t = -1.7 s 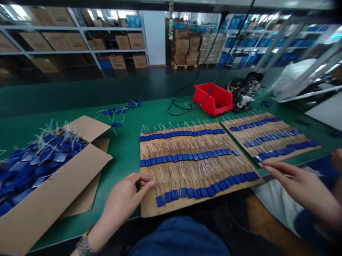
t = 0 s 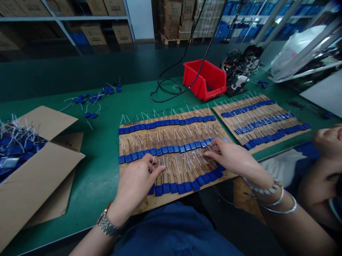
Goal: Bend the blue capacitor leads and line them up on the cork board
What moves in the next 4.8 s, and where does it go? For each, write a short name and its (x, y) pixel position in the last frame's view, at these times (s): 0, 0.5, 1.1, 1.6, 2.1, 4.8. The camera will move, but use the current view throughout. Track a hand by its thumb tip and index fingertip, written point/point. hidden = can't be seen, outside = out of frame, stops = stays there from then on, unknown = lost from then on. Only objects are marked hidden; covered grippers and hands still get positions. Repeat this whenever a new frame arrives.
bunch of blue capacitors: (187, 185) (185, 186) (185, 188) (180, 183) (169, 182) hidden
left hand: (163, 166)/(156, 163) (177, 172)/(167, 168) (174, 166)/(172, 170) (169, 160)/(167, 163) (157, 163)/(156, 168) unknown
right hand: (206, 152)/(212, 149) (190, 166)/(197, 160) (189, 161)/(191, 163) (184, 160)/(184, 159) (173, 168)/(174, 169) (202, 188)/(203, 161)

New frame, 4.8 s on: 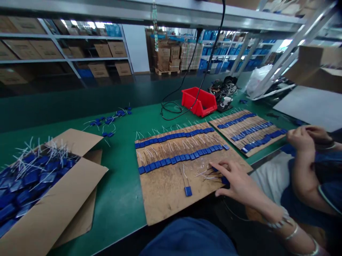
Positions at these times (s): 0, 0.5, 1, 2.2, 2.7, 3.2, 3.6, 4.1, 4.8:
small bunch of blue capacitors: (223, 179) (234, 178) (209, 169) hidden hidden hidden hidden hidden hidden
blue capacitor: (188, 191) (185, 188) (175, 173) hidden hidden hidden hidden hidden hidden
bunch of blue capacitors: (185, 157) (185, 157) (185, 157) (185, 157) (185, 157) (180, 159) (178, 162) (177, 165) (176, 177)
right hand: (216, 190)/(212, 165) (228, 177)/(223, 174) (210, 155)/(201, 159) (51, 116)/(68, 133) (224, 136)/(224, 135) (223, 143)/(222, 143) (211, 147)/(215, 143) (207, 147)/(207, 140) (194, 166)/(192, 148)

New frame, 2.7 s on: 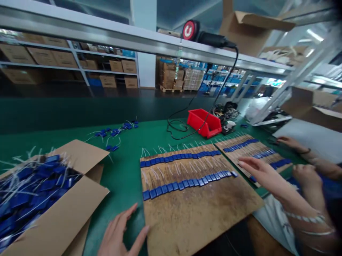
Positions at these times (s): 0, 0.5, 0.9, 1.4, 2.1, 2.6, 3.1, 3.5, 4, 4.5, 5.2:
bunch of blue capacitors: (190, 183) (186, 182) (183, 185) (183, 189) (181, 204) (178, 202) (173, 197) (171, 194) (168, 193) (162, 180) outside
left hand: (145, 224)/(137, 206) (154, 195)/(140, 186) (159, 194)/(144, 188) (158, 193)/(144, 178) (170, 208)/(152, 186) (191, 234)/(162, 182) (181, 218)/(161, 176) (176, 213)/(158, 179) (171, 207)/(156, 180) (161, 198)/(149, 179) (126, 205)/(117, 197)
right hand: (237, 163)/(236, 161) (232, 169)/(232, 169) (220, 172)/(223, 168) (215, 172)/(215, 163) (202, 193)/(200, 171) (193, 192)/(192, 175) (173, 189)/(179, 178) (166, 185)/(168, 174) (164, 186)/(168, 185) (153, 173)/(160, 174) outside

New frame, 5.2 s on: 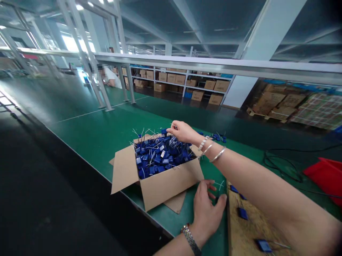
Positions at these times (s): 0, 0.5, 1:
left hand: (222, 197)/(215, 184) (218, 197)/(214, 184) (246, 214)/(236, 185)
right hand: (167, 130)/(173, 132) (215, 129)/(214, 131) outside

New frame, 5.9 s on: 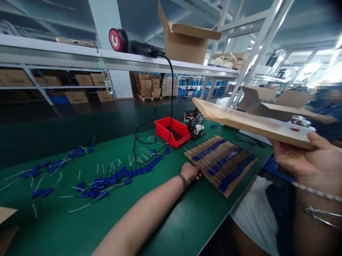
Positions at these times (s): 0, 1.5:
cork board: (254, 124) (263, 128)
cork board with capacitor rows: (222, 162) (191, 229)
left hand: (203, 167)/(199, 175) (148, 254)/outside
right hand: (308, 137)/(302, 127) (228, 163)/(228, 165)

